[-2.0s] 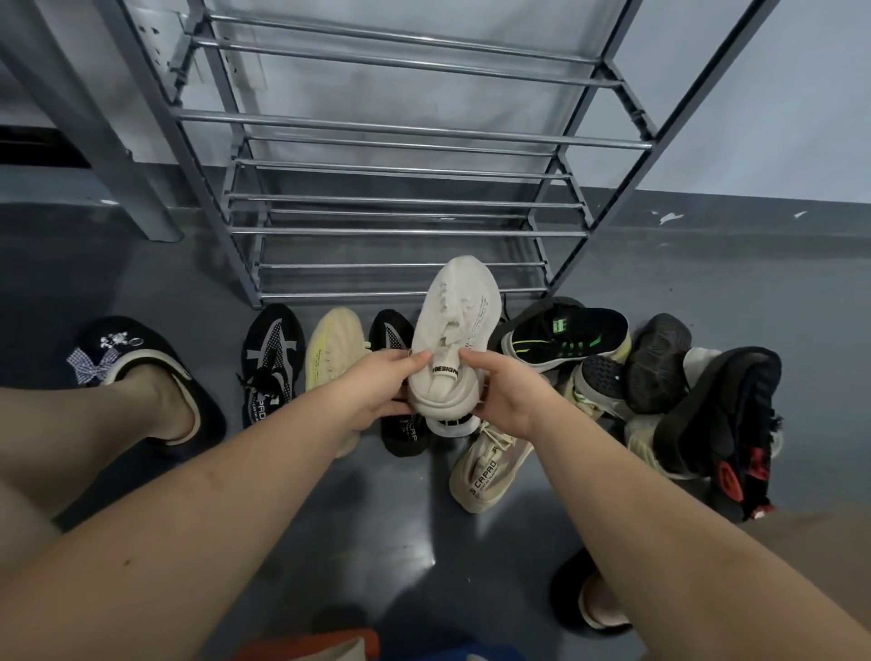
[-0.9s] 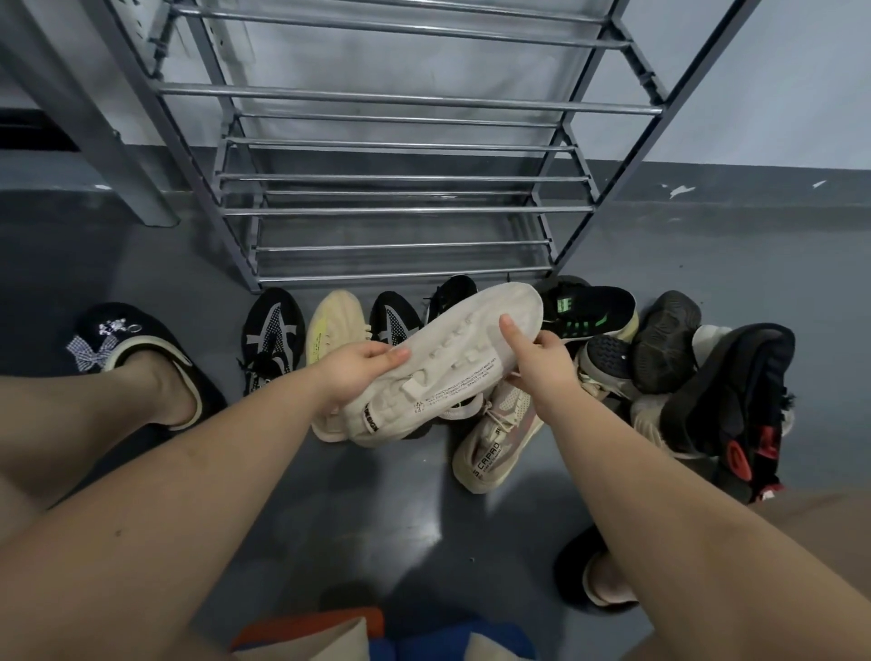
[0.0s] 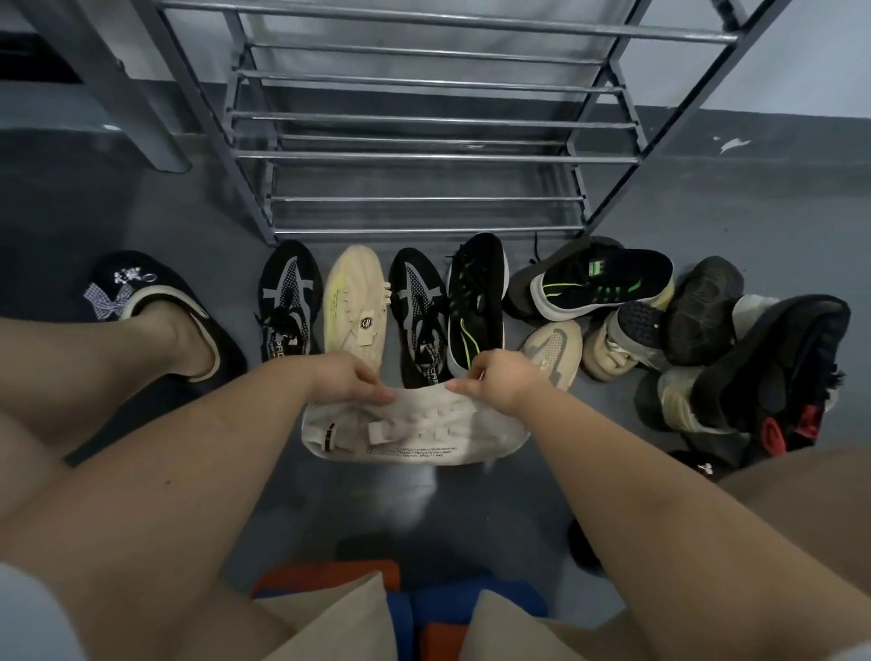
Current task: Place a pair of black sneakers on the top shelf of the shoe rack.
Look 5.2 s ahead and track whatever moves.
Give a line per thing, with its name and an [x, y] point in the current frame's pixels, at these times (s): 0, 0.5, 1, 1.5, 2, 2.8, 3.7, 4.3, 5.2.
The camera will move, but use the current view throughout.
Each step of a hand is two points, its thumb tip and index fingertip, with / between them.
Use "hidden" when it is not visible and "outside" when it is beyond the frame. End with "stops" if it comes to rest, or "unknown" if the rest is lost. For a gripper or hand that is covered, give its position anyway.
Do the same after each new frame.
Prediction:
white knit sneaker: [415, 427] [374, 449] [395, 443] stops
black sneaker with green accents: [602, 281] [602, 281] [602, 281] [602, 281] [602, 281] [607, 276] [588, 280] [473, 312] [558, 323]
left hand: [404, 399]/[388, 409] [355, 422]/[327, 433] [407, 368]/[401, 356] [513, 391]/[515, 350] [565, 334]/[564, 289] [564, 288]/[538, 272] [548, 296]/[525, 291] [455, 319]/[462, 335] [464, 337]/[447, 337]
right hand: [445, 382]/[472, 386] [395, 411]/[427, 408] [427, 383]/[438, 369] [533, 389]/[547, 351] [603, 337]/[624, 305] [579, 299]/[605, 295] [574, 290]/[596, 312] [463, 334]/[475, 340] [544, 341]/[559, 335]

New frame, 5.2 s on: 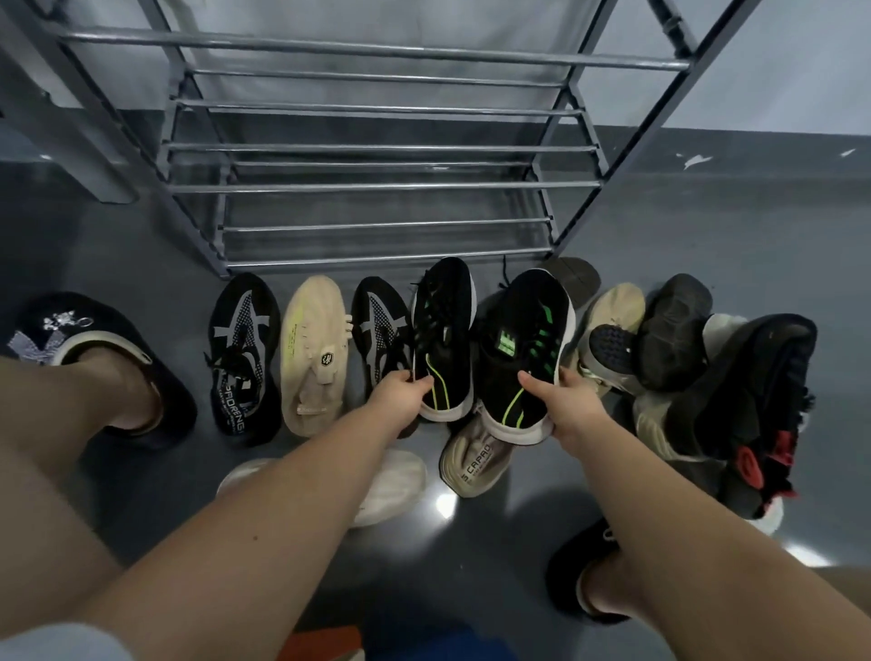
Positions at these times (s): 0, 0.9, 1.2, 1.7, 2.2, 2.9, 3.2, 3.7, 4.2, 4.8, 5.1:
black sneaker with green accents: [527, 354] [516, 342] [509, 350] [527, 345] [560, 326] [809, 253] outside outside outside outside outside
black sneaker with green accents: [444, 338] [443, 335] [442, 349] [448, 333] [476, 308] [674, 200] outside outside outside outside outside
left hand: [429, 374]/[412, 372] [442, 363]/[439, 367] [436, 375]/[436, 379] [438, 369]/[438, 369] [463, 348]/[466, 343] [664, 236]/[661, 243] outside unknown
right hand: [512, 375]/[529, 366] [504, 366]/[515, 366] [505, 373]/[516, 367] [520, 368]/[525, 363] [552, 352]/[553, 349] [804, 274]/[783, 284] outside unknown

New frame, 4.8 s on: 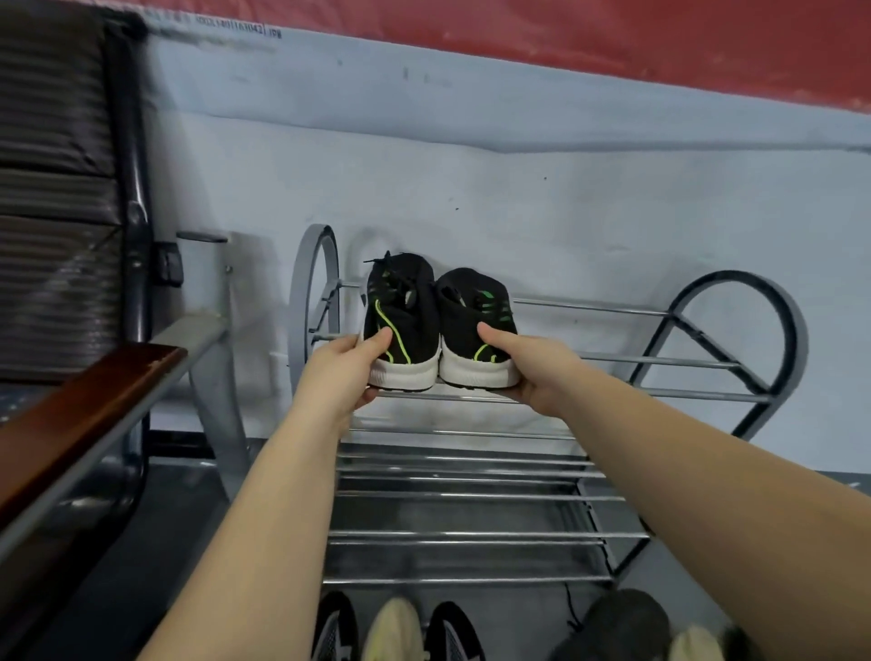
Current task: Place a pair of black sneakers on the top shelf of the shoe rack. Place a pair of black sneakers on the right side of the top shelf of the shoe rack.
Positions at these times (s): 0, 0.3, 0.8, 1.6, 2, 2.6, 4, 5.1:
black sneaker with orange marks: [615, 630] [615, 630] [615, 630] [615, 630] [615, 630] [615, 630] [612, 645] outside
left hand: [382, 324]/[379, 336] [378, 317]/[362, 323] [374, 322]/[369, 328] [513, 605]/[471, 525] outside/[555, 616] outside/[608, 627] [567, 660]/[556, 647] [529, 657]/[529, 637]
right hand: [471, 330]/[482, 345] [466, 332]/[472, 351] [490, 334]/[487, 355] [520, 622]/[538, 546] outside/[650, 657] outside/[702, 644] [574, 637]/[590, 616] [550, 660]/[564, 645]

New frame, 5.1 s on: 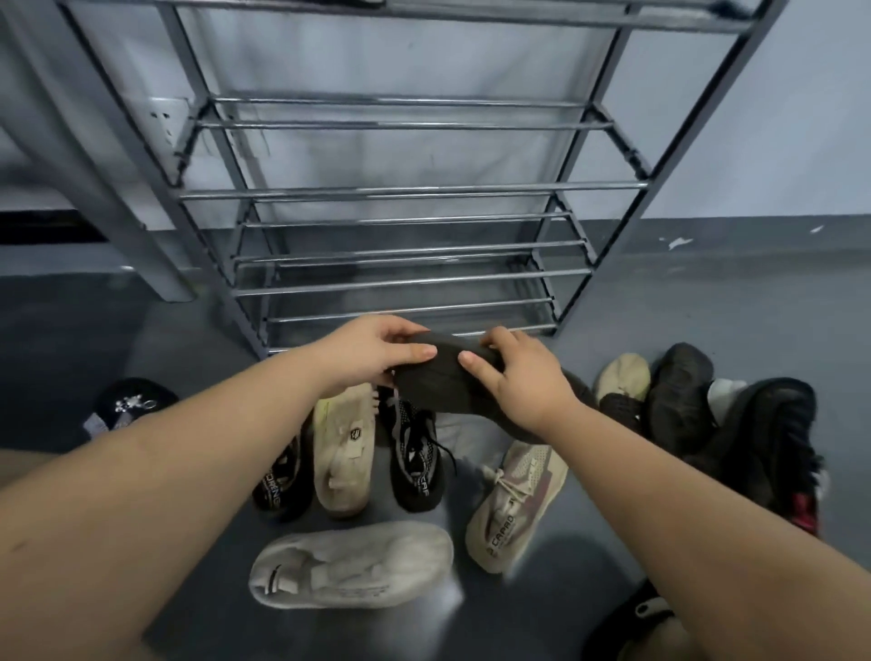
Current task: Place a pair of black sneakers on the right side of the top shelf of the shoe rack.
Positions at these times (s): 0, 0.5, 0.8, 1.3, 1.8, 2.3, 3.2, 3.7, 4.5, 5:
black sneaker with orange marks: [470, 379] [476, 364] [485, 377] [467, 369] [465, 378] [467, 407] [472, 413] [479, 386] stops
black sneaker with red tabs: [769, 450] [769, 450] [769, 450] [769, 450] [769, 450] [769, 450] [769, 450] [769, 450] [769, 450] [751, 460]
left hand: [437, 348]/[441, 336] [450, 356]/[440, 332] [478, 396]/[465, 357] [453, 364]/[460, 384] [451, 397]/[451, 386] [460, 425]/[448, 412] [472, 435]/[458, 421] [485, 454]/[478, 409] [645, 457]/[654, 408] [775, 441]/[743, 393]
right hand: [462, 354]/[483, 348] [510, 346]/[539, 366] [474, 356]/[463, 375] [477, 380]/[459, 373] [475, 386]/[459, 397] [469, 416]/[462, 426] [475, 419]/[481, 431] [515, 461]/[528, 425] [736, 465]/[756, 423] [808, 481]/[847, 476]

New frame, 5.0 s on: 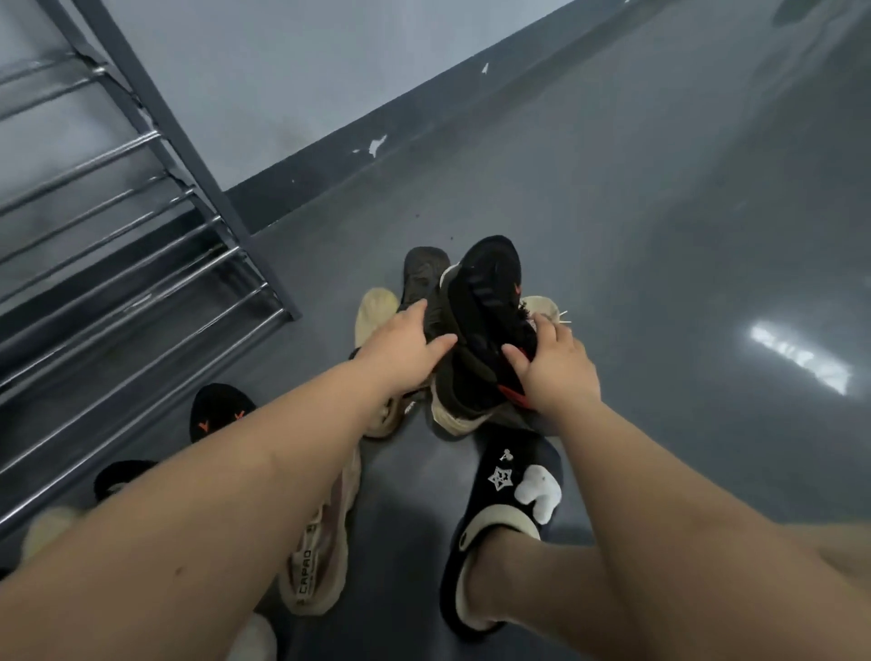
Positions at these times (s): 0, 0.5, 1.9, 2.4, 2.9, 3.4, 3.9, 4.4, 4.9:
black sneaker with red tabs: [483, 338] [477, 336] [197, 570] [331, 523] [395, 557] [403, 571] stops
black sneaker with orange marks: [491, 273] [491, 273] [491, 273] [491, 273] [491, 273] [491, 273] [491, 273] [476, 323] [425, 338]
left hand: [456, 330]/[425, 293] [450, 306]/[456, 305] [98, 570]/[155, 588] [261, 556]/[278, 545] [352, 586]/[363, 589] [335, 493]/[324, 459] [410, 416]/[405, 369] [457, 379]/[431, 355] [389, 395]/[371, 369]
right hand: [507, 341]/[540, 312] [491, 293]/[509, 286] [184, 509]/[198, 521] [346, 424]/[356, 438] [413, 435]/[434, 458] [377, 431]/[397, 404] [468, 379]/[498, 345] [481, 360]/[493, 372] [427, 364]/[448, 377]

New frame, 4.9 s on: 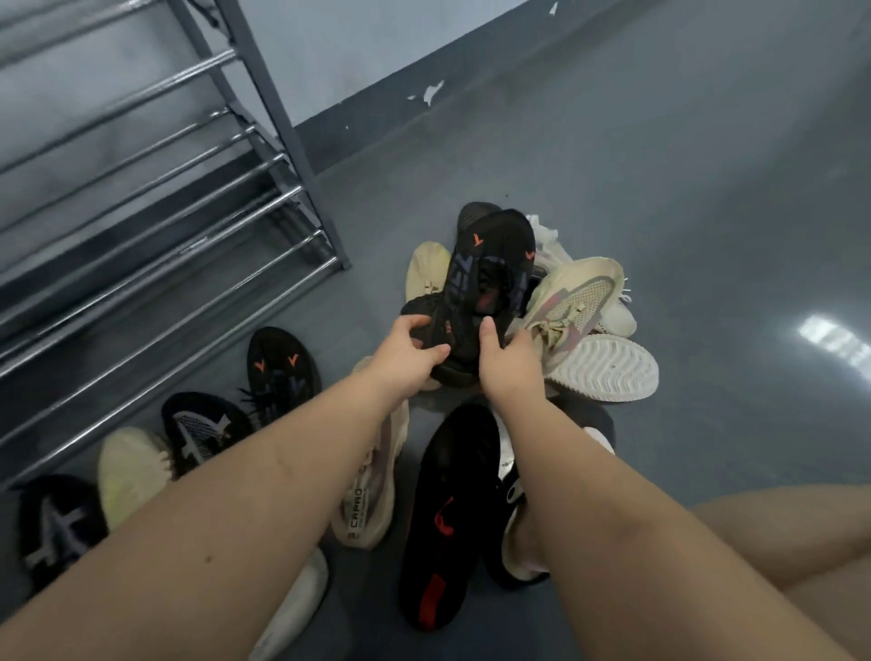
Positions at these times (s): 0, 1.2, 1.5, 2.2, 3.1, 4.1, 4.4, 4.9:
black sneaker with orange marks: [283, 376] [283, 376] [294, 401] [276, 404] [270, 287] outside outside outside
black sneaker with orange marks: [482, 293] [202, 421] [204, 423] [190, 436] [112, 352] outside hidden hidden
left hand: [448, 345]/[428, 319] [213, 486]/[188, 472] [221, 488]/[193, 473] [198, 489]/[200, 473] [104, 439]/[124, 407] unknown
right hand: [488, 317]/[505, 334] [245, 413]/[286, 411] [274, 440]/[326, 438] [253, 432]/[275, 438] [228, 342]/[271, 349] unknown

